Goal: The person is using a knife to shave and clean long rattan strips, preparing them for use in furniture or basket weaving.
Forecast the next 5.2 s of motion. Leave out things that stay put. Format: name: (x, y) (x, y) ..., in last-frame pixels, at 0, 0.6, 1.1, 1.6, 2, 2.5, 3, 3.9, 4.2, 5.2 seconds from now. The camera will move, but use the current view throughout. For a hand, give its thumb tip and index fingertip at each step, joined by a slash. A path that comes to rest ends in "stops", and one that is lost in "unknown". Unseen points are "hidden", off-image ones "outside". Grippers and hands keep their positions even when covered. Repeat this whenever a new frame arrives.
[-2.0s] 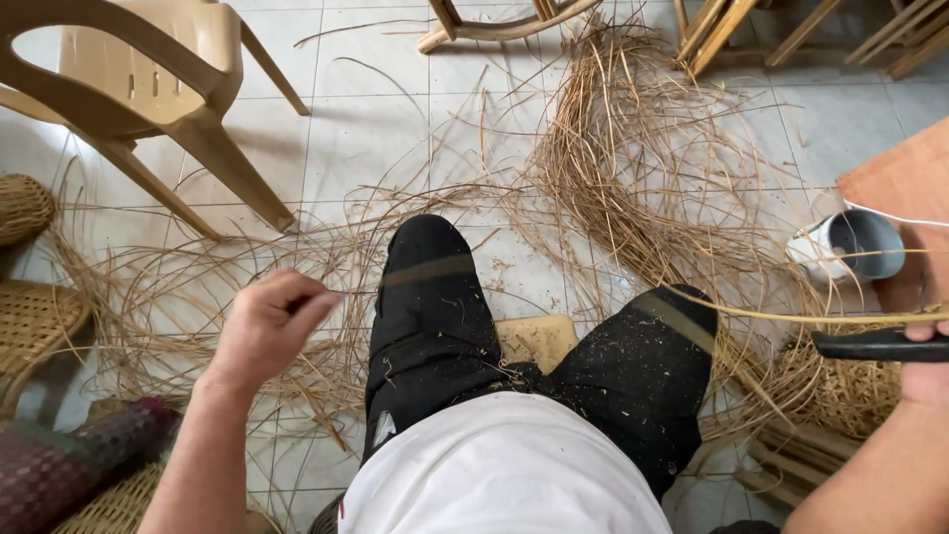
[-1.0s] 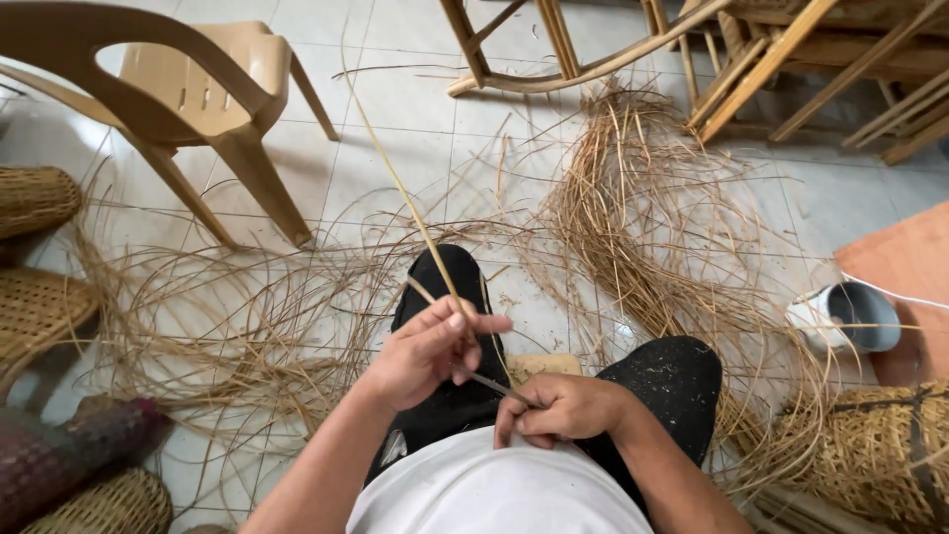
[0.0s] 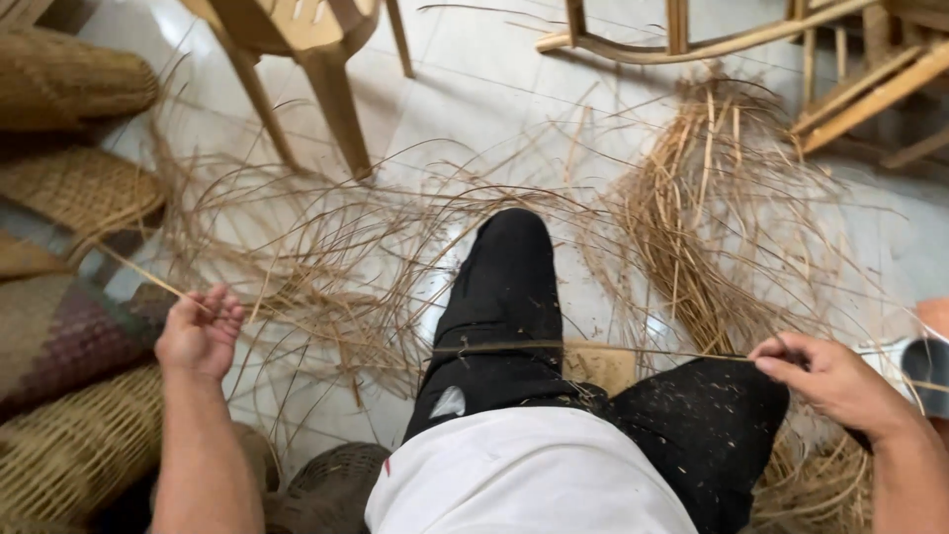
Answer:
black-handled knife: (808, 368) (656, 350) (506, 332) (549, 309) (575, 343) (585, 337) (591, 352) (623, 359) (600, 315) (646, 301)
long thin rattan strip: (497, 347) (659, 300) (429, 318) (438, 278) (308, 256) (524, 298) (512, 372) (498, 321) (515, 354) (585, 319)
right hand: (758, 365)/(747, 364) (668, 313)/(657, 302) (503, 311)/(474, 312) (551, 312)/(531, 297) (564, 350)/(555, 343) (564, 352)/(566, 303) (586, 372)/(581, 371) (616, 374)/(612, 381) (586, 327)/(564, 321) (613, 302)/(604, 312)

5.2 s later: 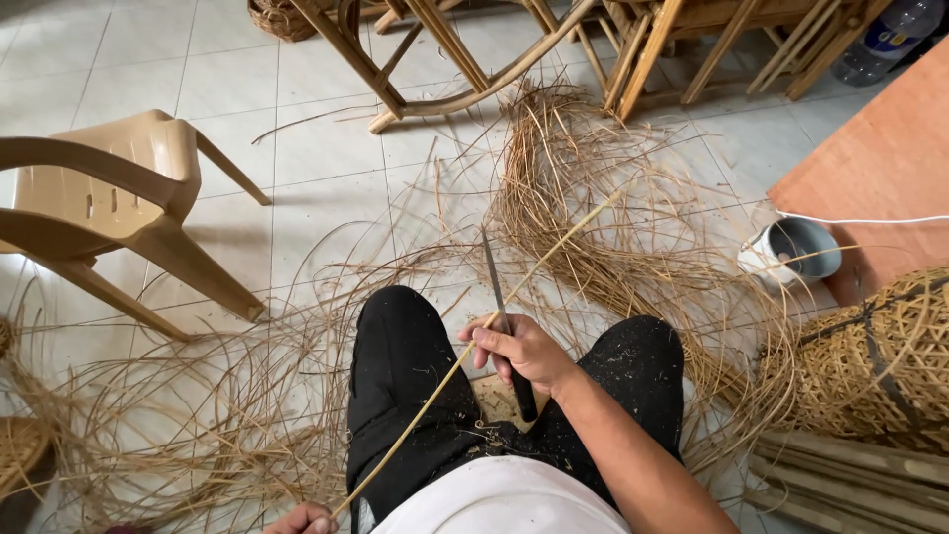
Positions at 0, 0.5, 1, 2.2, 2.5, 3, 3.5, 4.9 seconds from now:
black-handled knife: (503, 319) (570, 286) (609, 285) (490, 347) (475, 352) (447, 375) (496, 371) (787, 346)
long thin rattan strip: (460, 360) (460, 348) (458, 355) (480, 354) (476, 369) (476, 397) (460, 432) (561, 439)
right hand: (476, 334)/(473, 346) (536, 300)/(519, 302) (567, 296)/(546, 292) (513, 377)/(493, 323) (500, 385)/(481, 339) (488, 390)/(460, 359) (509, 392)/(510, 341) (773, 292)/(784, 306)

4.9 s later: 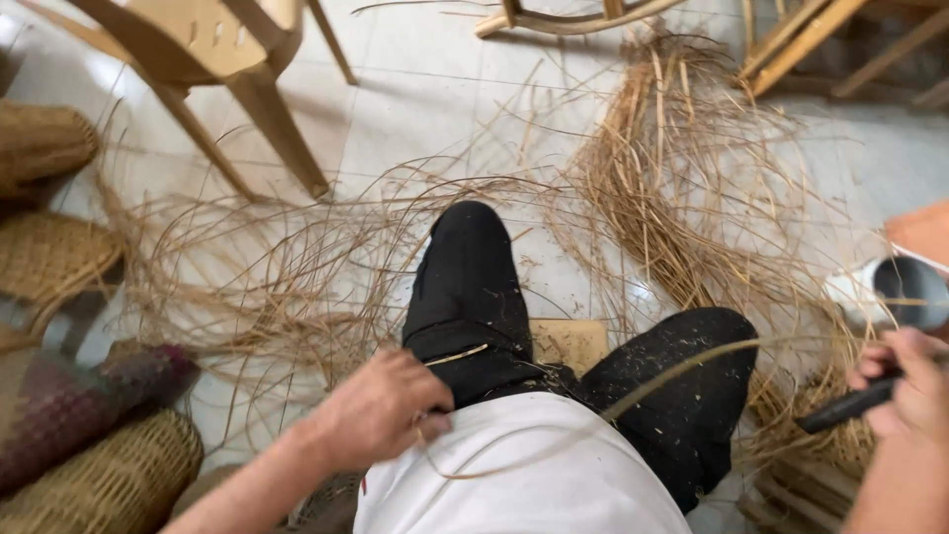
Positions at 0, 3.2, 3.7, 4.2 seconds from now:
black-handled knife: (882, 392) (718, 511) (697, 493) (752, 468)
long thin rattan strip: hidden hidden (726, 464) (798, 440)
right hand: (892, 331)/(899, 350) (705, 501)/(703, 496) (689, 481)/(690, 483) (730, 454)/(729, 471)

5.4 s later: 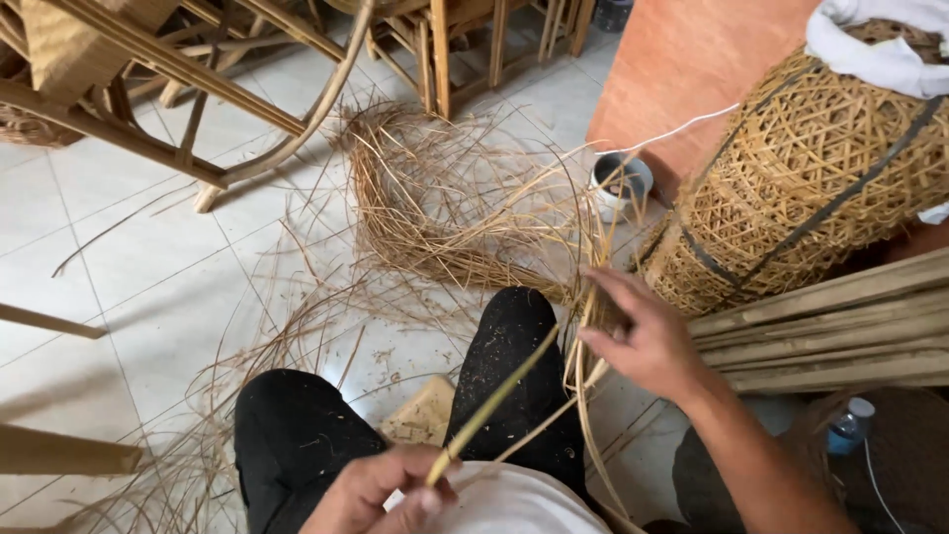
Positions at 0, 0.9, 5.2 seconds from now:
black-handled knife: (605, 309) (517, 284) hidden
long thin rattan strip: (512, 386) (460, 492) (316, 285)
left hand: (436, 494)/(456, 468) (506, 298)/(500, 323) outside
right hand: (585, 338)/(584, 276) (506, 304)/(519, 322) unknown

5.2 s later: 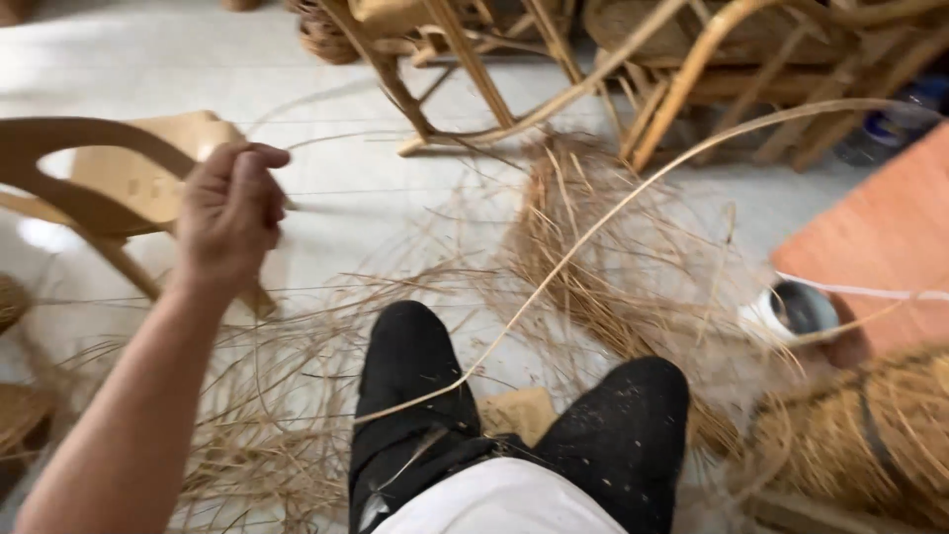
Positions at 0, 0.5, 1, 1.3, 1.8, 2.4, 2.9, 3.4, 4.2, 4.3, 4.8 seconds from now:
black-handled knife: hidden (697, 133) (600, 351) (560, 345) (608, 321) (643, 327) (648, 339) (590, 358) (639, 347) (647, 346) (582, 363)
long thin rattan strip: (556, 271) (456, 235) (486, 299) (525, 344) (507, 374) (504, 380) (499, 369) (531, 393) (530, 361) (516, 371) (537, 405)
left hand: (258, 156)/(286, 165) (281, 172)/(300, 159) (425, 331)/(439, 325) (503, 435)/(502, 443) (402, 480)/(412, 492) (329, 451)/(334, 437) (325, 463)/(328, 439) (514, 408)/(515, 371) (385, 407)/(387, 399) (320, 431)/(320, 430) (321, 435)/(317, 402)

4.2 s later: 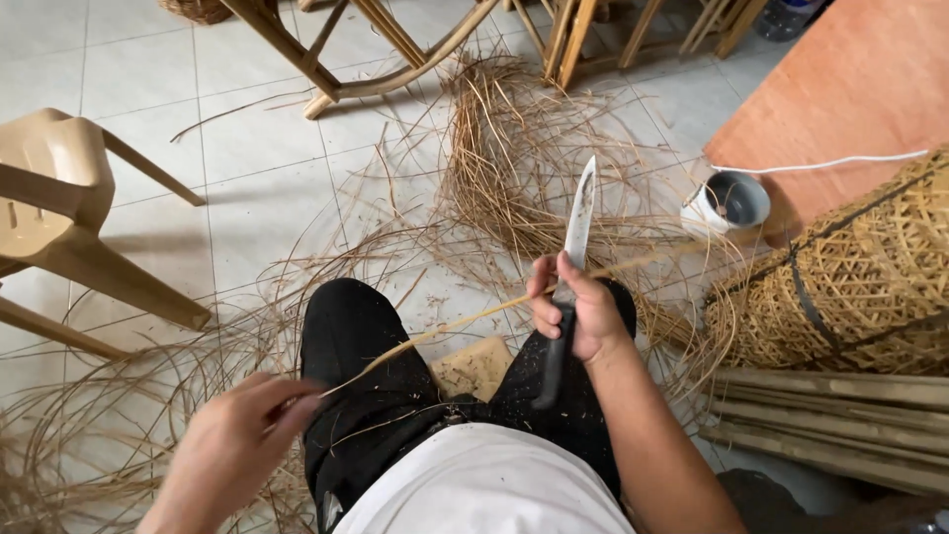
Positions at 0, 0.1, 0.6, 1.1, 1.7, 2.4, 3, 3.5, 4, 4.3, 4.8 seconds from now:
black-handled knife: (568, 282) (576, 278) (509, 314) (547, 307) (586, 295) (522, 342) (528, 346) (621, 282) (651, 270) (597, 300) (532, 347)
long thin rattan strip: (460, 322) (449, 334) (470, 369) (490, 355) (506, 357) (503, 357) (504, 369) (493, 351) (436, 315) (323, 332) (316, 298)
left hand: (313, 408)/(318, 397) (255, 447)/(257, 444) (255, 451)/(245, 417) (459, 397)/(460, 407) (453, 417)/(453, 420) (470, 398)/(474, 396) (471, 399)/(476, 402) (424, 399)/(430, 395) (237, 368)/(236, 371) (121, 333)/(123, 320) (460, 329)/(469, 288)
right hand: (559, 259)/(538, 278) (567, 256)/(545, 268) (491, 314)/(475, 337) (516, 335)/(505, 336) (548, 316)/(540, 313) (486, 372)/(486, 367) (495, 389)/(493, 393) (578, 296)/(574, 305) (625, 265)/(621, 278) (567, 299)/(566, 307) (507, 359)/(473, 339)

